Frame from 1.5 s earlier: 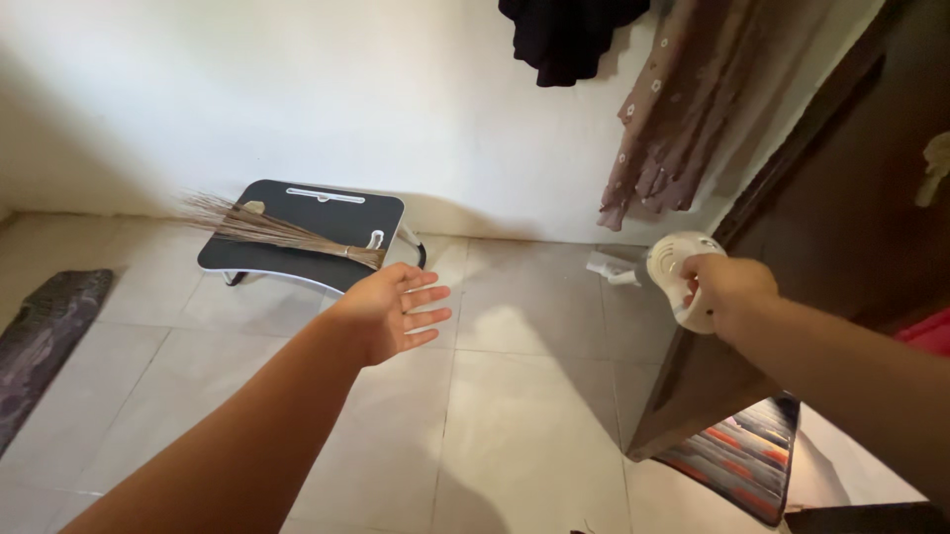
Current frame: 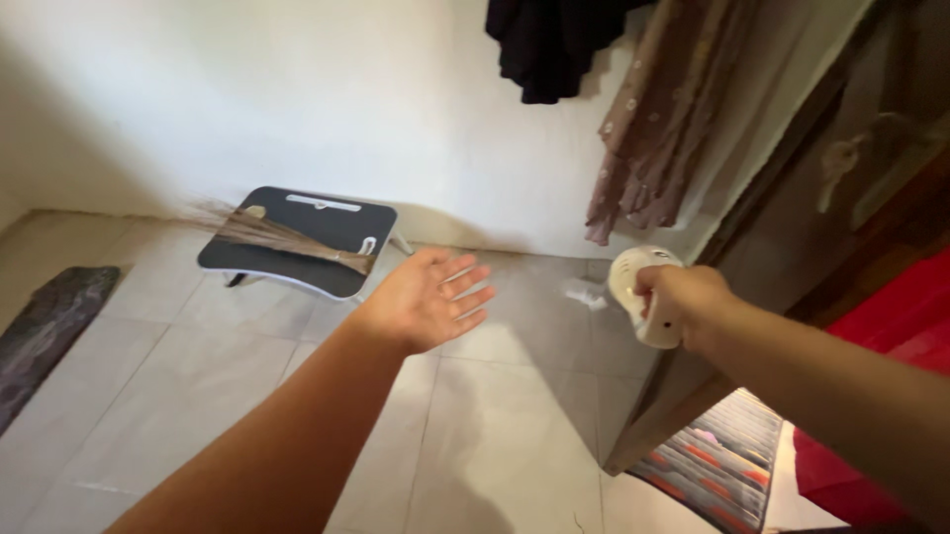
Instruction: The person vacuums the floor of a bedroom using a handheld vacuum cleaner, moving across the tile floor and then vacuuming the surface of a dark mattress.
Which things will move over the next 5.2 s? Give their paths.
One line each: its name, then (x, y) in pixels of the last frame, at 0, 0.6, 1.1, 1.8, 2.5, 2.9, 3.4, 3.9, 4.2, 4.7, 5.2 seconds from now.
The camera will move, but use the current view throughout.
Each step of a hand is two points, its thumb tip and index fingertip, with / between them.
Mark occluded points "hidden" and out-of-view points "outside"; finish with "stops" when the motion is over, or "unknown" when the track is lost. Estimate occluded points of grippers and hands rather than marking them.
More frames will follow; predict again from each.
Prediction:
white handheld stick vacuum cleaner: (640, 276) (640, 288) (614, 277) (613, 280) (608, 264) (611, 257) (591, 272) (583, 289) (589, 300) (580, 346) (557, 327)
left hand: (447, 258)/(474, 259) (448, 249)/(475, 247) (431, 259)/(459, 257) (405, 266)/(436, 263) (361, 267)/(393, 263) (332, 299)/(367, 291) (322, 319)/(354, 311) (326, 332)/(361, 325) (340, 322)/(370, 317) (354, 310)/(385, 303) (323, 333)/(359, 322)
right hand: (641, 284)/(645, 296) (646, 303)/(650, 310) (620, 288)/(623, 295) (622, 298)/(627, 308) (620, 274)/(624, 277) (621, 267)/(625, 272) (604, 264)/(611, 274) (573, 296)/(584, 304) (587, 315)/(596, 317) (589, 377)/(604, 382) (563, 353)/(577, 354)

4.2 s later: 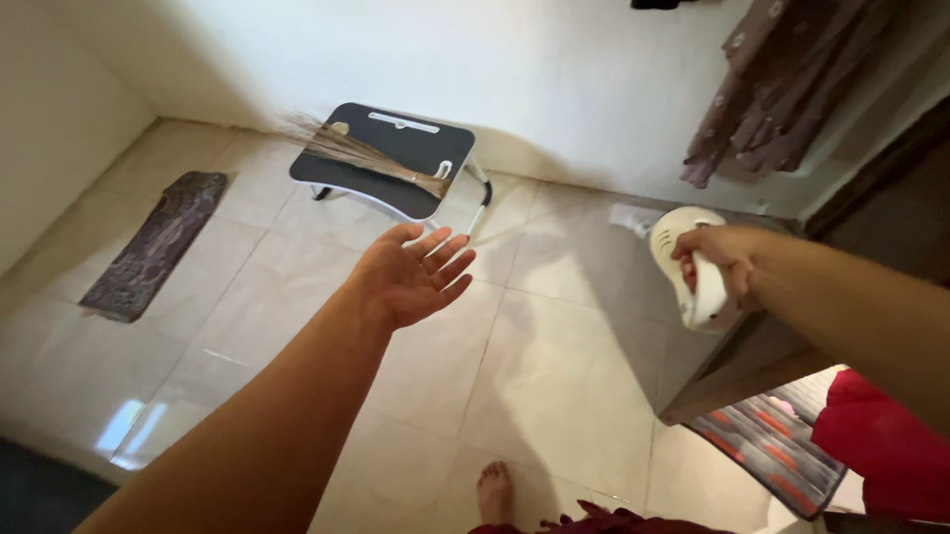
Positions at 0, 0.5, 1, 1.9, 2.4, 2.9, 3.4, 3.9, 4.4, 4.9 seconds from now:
white handheld stick vacuum cleaner: (680, 237) (665, 283) (641, 261) (618, 250) (601, 257) (554, 259) (548, 220) (536, 214) (535, 250) (539, 284)
left hand: (421, 229)/(449, 228) (435, 218)/(465, 217) (405, 238)/(438, 232) (394, 237)/(422, 231) (371, 259)/(401, 252) (331, 269)/(363, 254) (313, 269)/(357, 264) (294, 225)/(347, 230) (314, 220)/(364, 221) (334, 274)/(385, 268)
right hand: (675, 253)/(686, 256) (671, 315)/(687, 322) (643, 288)/(659, 291) (625, 281)/(638, 282) (616, 290)/(626, 293) (567, 281)/(575, 285) (551, 238)/(559, 241) (534, 225)/(546, 234) (536, 269)/(547, 275) (557, 307)/(565, 308)

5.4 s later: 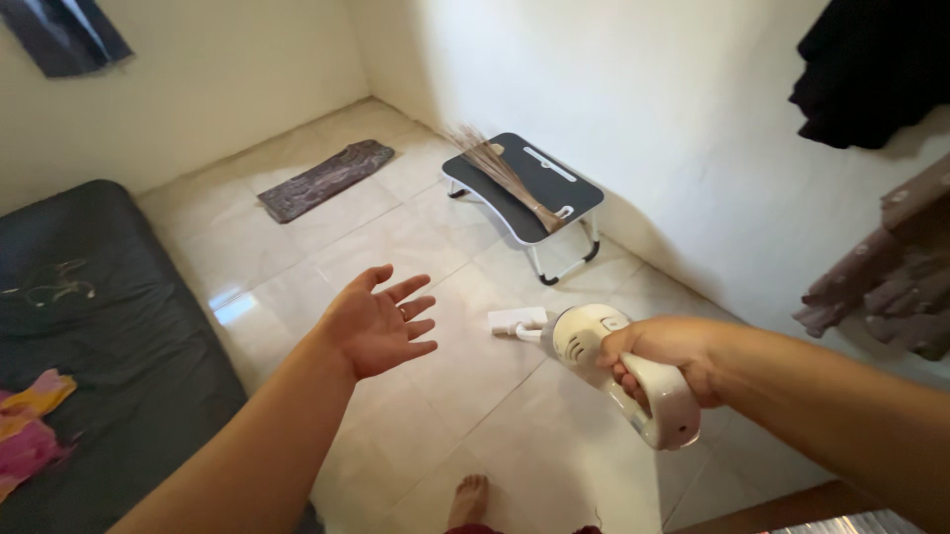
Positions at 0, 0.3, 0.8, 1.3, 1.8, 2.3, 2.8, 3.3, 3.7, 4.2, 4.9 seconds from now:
white handheld stick vacuum cleaner: (585, 335) (563, 307) (515, 248) (503, 235) (512, 255) (550, 336) (500, 384) (429, 349) (375, 306) (331, 256) (328, 260)
left hand: (390, 271)/(431, 280) (366, 269)/(406, 277) (340, 235)/(377, 246) (333, 228)/(371, 239) (326, 243)/(366, 252) (344, 316)/(388, 317) (283, 363)/(336, 357) (190, 387)/(254, 373) (142, 347)/(202, 339) (121, 284)/(177, 283) (113, 293)/(171, 288)
right hand: (601, 365)/(608, 363) (576, 331)/(580, 337) (523, 269)/(529, 274) (510, 252)/(518, 257) (514, 271)/(527, 278) (568, 358)/(575, 362) (527, 410)/(539, 411) (453, 370)/(467, 372) (403, 326)/(415, 329) (352, 275)/(363, 278) (347, 276)/(358, 279)

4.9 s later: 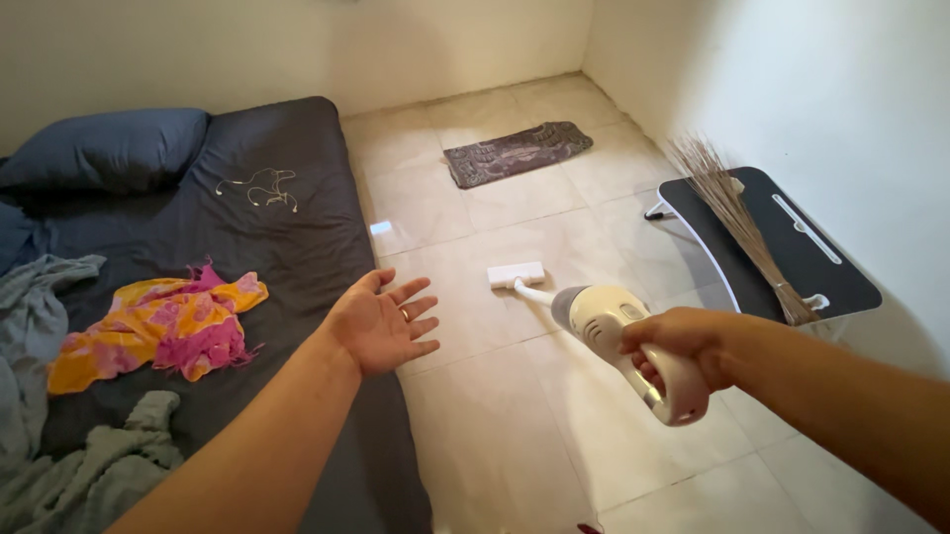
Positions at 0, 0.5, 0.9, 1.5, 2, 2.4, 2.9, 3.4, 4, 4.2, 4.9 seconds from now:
white handheld stick vacuum cleaner: (604, 317) (651, 386) (725, 490) (690, 429) (609, 310) (563, 244) (543, 141) (531, 64) (487, 17) (482, 25) (487, 31)
left hand: (393, 275)/(434, 282) (419, 322)/(461, 326) (475, 410)/(517, 405) (451, 366)/(494, 364) (391, 263)/(432, 271) (352, 213)/(394, 220) (370, 133)/(404, 144) (392, 71)/(419, 85) (371, 23)/(395, 40) (353, 8)/(375, 26) (364, 1)/(385, 15)
right hand: (624, 347)/(632, 353) (676, 425)/(690, 434) outside (722, 469)/(743, 482) (632, 340)/(646, 348) (583, 270)/(593, 273) (556, 151)/(564, 162) (543, 67)/(548, 77) (498, 27)/(502, 35) (491, 34)/(494, 43) (496, 39)/(501, 44)

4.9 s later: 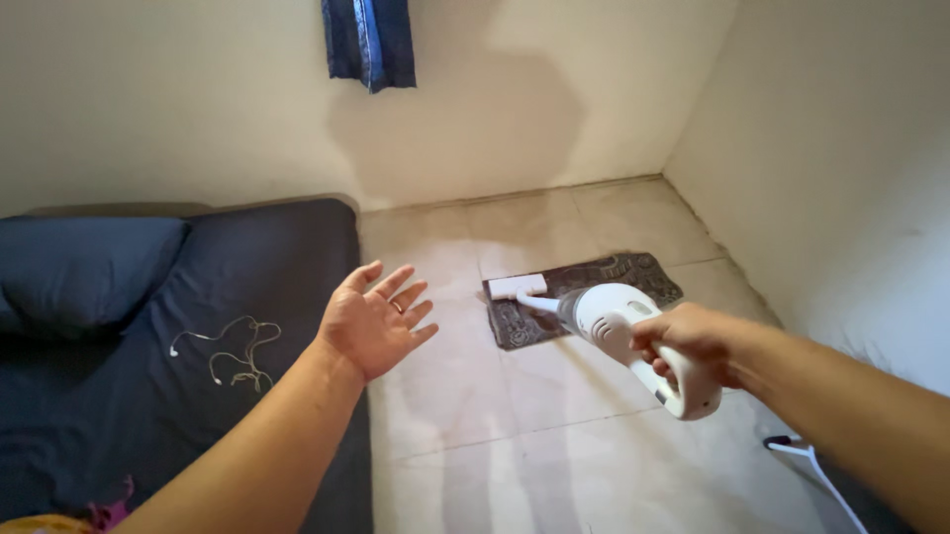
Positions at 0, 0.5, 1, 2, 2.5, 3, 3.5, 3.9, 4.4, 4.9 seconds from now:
white handheld stick vacuum cleaner: (610, 314) (628, 310) (636, 325) (646, 344) (668, 304) (656, 298) (670, 324) (685, 338) (705, 370) (749, 321)
left hand: (378, 266)/(418, 267) (405, 269)/(439, 268) (405, 273)/(440, 273) (430, 271)/(464, 272) (436, 272)/(470, 272) (403, 241)/(445, 248) (409, 272)/(451, 284) (435, 275)/(477, 289) (467, 285)/(507, 300) (501, 281)/(540, 293)
right hand: (631, 341)/(639, 349) (650, 333)/(657, 344) (665, 352)/(671, 364) (673, 377)/(688, 387) (702, 328)/(707, 339) (676, 317)/(683, 327) (697, 351)/(705, 364) (722, 376)/(730, 385) (740, 405)/(749, 418) (791, 344)/(798, 354)

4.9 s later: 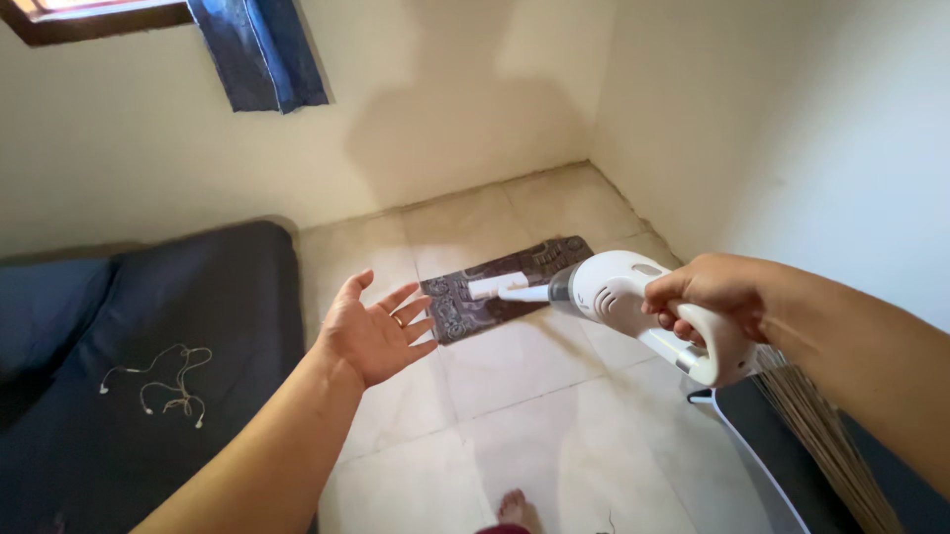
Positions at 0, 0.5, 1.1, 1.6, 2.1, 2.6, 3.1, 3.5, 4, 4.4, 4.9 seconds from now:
white handheld stick vacuum cleaner: (612, 286) (633, 271) (661, 312) (688, 312) (722, 289) (705, 255) (715, 268) (733, 279) (756, 298) (765, 270) (722, 227)
left hand: (370, 275)/(421, 283) (408, 253)/(445, 261) (465, 270)/(496, 273) (495, 294)/(526, 294) (497, 288)/(528, 286) (488, 263)/(519, 267) (489, 269)/(516, 274) (509, 271)/(530, 282) (540, 261)/(562, 273) (549, 249)/(574, 259) (520, 244)/(544, 252)
right hand: (648, 304)/(657, 313) (662, 294)/(670, 302) (691, 353)/(697, 357) (713, 351)/(726, 360) (754, 312)/(762, 327) (731, 278)/(737, 286) (736, 290)/(744, 296) (762, 309)/(772, 315) (786, 328)/(790, 335) (800, 295)/(806, 305) (745, 242)/(747, 252)

